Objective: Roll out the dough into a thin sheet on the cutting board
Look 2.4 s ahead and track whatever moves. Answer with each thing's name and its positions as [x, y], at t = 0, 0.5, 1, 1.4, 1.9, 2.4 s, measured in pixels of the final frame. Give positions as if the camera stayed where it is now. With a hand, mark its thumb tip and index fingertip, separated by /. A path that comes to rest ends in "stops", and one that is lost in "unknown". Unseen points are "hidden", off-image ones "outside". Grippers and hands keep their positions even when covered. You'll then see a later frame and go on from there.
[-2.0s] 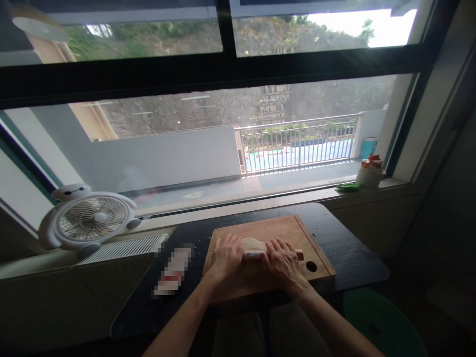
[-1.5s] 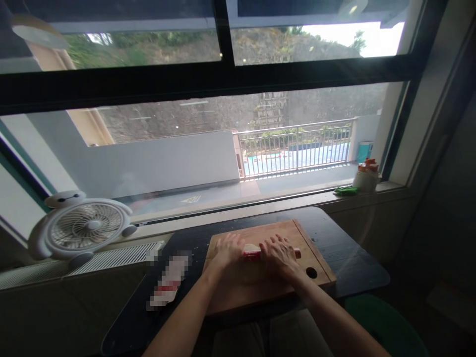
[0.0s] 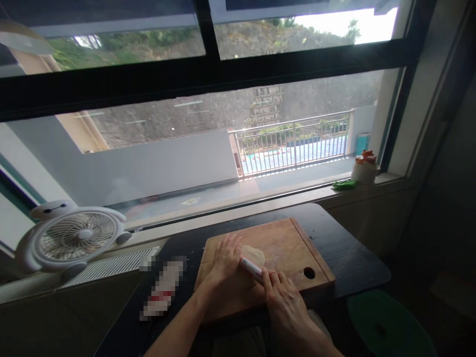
wooden rolling pin: [257, 271] [274, 263] [255, 281] [251, 280] [246, 289] [250, 284]
right hand: [275, 289]/[264, 272] [290, 280]/[280, 264] [269, 303]/[257, 283] [265, 303]/[254, 282] [264, 313]/[248, 295] [269, 307]/[257, 285]

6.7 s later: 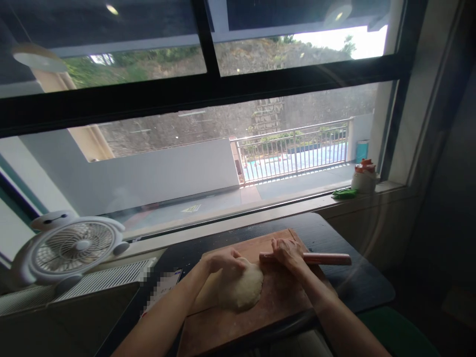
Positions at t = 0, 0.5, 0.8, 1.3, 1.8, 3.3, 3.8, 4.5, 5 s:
wooden rolling pin: [305, 258] [307, 258] [305, 257] [306, 258] [306, 258] [270, 255] [266, 250] [270, 252] [274, 252]
flat round of dough: [241, 285] [242, 285] [236, 283] [225, 279] [239, 278] [240, 285] [241, 283] [238, 283] [238, 286]
right hand: [274, 240]/[279, 247] [275, 240]/[279, 248] [274, 239]/[279, 247] [276, 240]/[279, 248] [275, 241]/[279, 249] [234, 241]/[240, 247] [235, 249]/[237, 246] [249, 259]/[252, 266] [246, 244]/[250, 252]

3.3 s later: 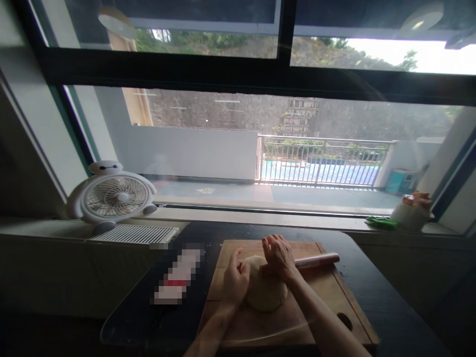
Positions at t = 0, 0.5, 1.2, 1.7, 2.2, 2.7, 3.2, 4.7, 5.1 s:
wooden rolling pin: [300, 264] [296, 256] [303, 260] [304, 262] [304, 262] [305, 264] [304, 261] [299, 255] [312, 269]
left hand: [247, 261]/[243, 248] [247, 264]/[245, 250] [262, 252]/[258, 257] [248, 258]/[248, 252] [248, 258]/[248, 250] [247, 258]/[248, 250] [248, 256]/[249, 253] [250, 260]/[249, 254] [251, 260]/[250, 255]
right hand: [265, 237]/[266, 244] [263, 245]/[263, 242] [279, 260]/[279, 268] [275, 243]/[276, 253] [272, 257]/[271, 257] [275, 262]/[274, 255] [275, 255]/[272, 249] [264, 242]/[266, 241] [278, 265]/[276, 259]

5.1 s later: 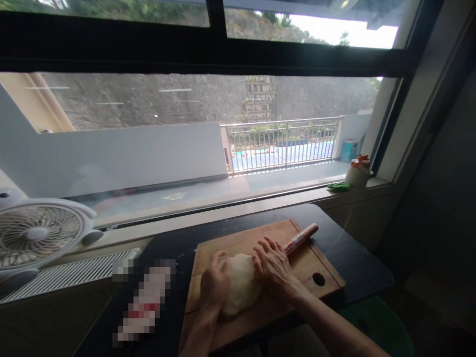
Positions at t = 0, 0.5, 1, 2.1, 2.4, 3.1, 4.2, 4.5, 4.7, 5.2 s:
wooden rolling pin: [287, 248] [283, 246] [276, 235] [279, 235] [290, 245] [285, 243] [290, 240] [295, 244] [298, 250] [288, 246]
flat round of dough: [239, 284] [239, 284] [239, 284] [246, 280] [244, 278] [245, 283] [245, 281] [245, 274] [247, 279] [245, 281]
left hand: [227, 259]/[226, 254] [227, 260]/[226, 254] [234, 252]/[231, 252] [235, 257]/[229, 248] [234, 258]/[229, 249] [232, 260]/[229, 250] [247, 251]/[242, 256] [233, 257]/[230, 260] [229, 264]/[221, 253] [228, 267]/[220, 254]
right hand: [255, 255]/[253, 249] [252, 252]/[251, 248] [244, 231]/[246, 234] [246, 230]/[249, 230] [256, 249]/[257, 245] [254, 242]/[253, 239] [265, 240]/[266, 245] [270, 235]/[271, 243] [258, 241]/[261, 247] [246, 233]/[247, 240]

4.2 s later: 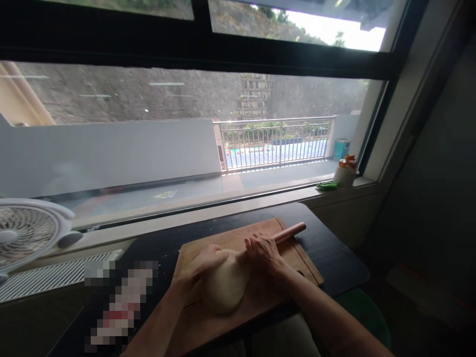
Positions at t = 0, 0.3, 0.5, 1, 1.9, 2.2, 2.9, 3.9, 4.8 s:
wooden rolling pin: [273, 240] [277, 243] [280, 250] [270, 246] [272, 265] [274, 256] [278, 256] [274, 259] [271, 260]
left hand: [228, 252]/[225, 257] [214, 258]/[213, 261] [211, 265]/[204, 255] [210, 268]/[203, 255] [209, 272]/[204, 256] [209, 272]/[205, 255] [217, 250]/[218, 258] [209, 273]/[204, 256] [207, 272]/[201, 256]
right hand: [248, 241]/[249, 246] [253, 235]/[255, 243] [241, 241]/[245, 247] [230, 233]/[231, 240] [224, 248]/[226, 240] [227, 244]/[229, 242] [235, 233]/[239, 239] [223, 248]/[225, 240] [229, 249]/[232, 254]

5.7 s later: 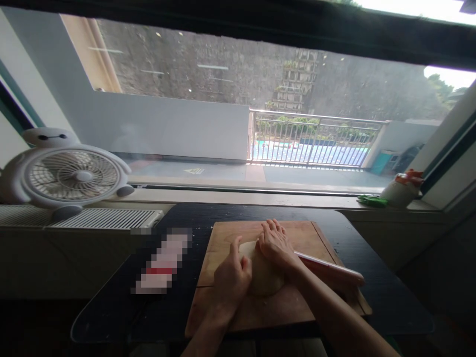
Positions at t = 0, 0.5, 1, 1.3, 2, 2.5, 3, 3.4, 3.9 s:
wooden rolling pin: [311, 262] [309, 256] [322, 257] [315, 258] [294, 253] [293, 250] [293, 250] [293, 251] [292, 255]
flat round of dough: [261, 269] [262, 268] [263, 258] [255, 266] [253, 270] [254, 270] [253, 270] [253, 269] [252, 275]
left hand: [243, 259]/[240, 239] [243, 257]/[239, 237] [252, 235]/[253, 234] [237, 255]/[236, 249] [236, 258]/[232, 241] stops
right hand: [263, 234]/[263, 223] [263, 230]/[265, 222] [283, 230]/[286, 236] [278, 228]/[279, 236] [254, 231]/[256, 234] [256, 226]/[258, 228] unknown

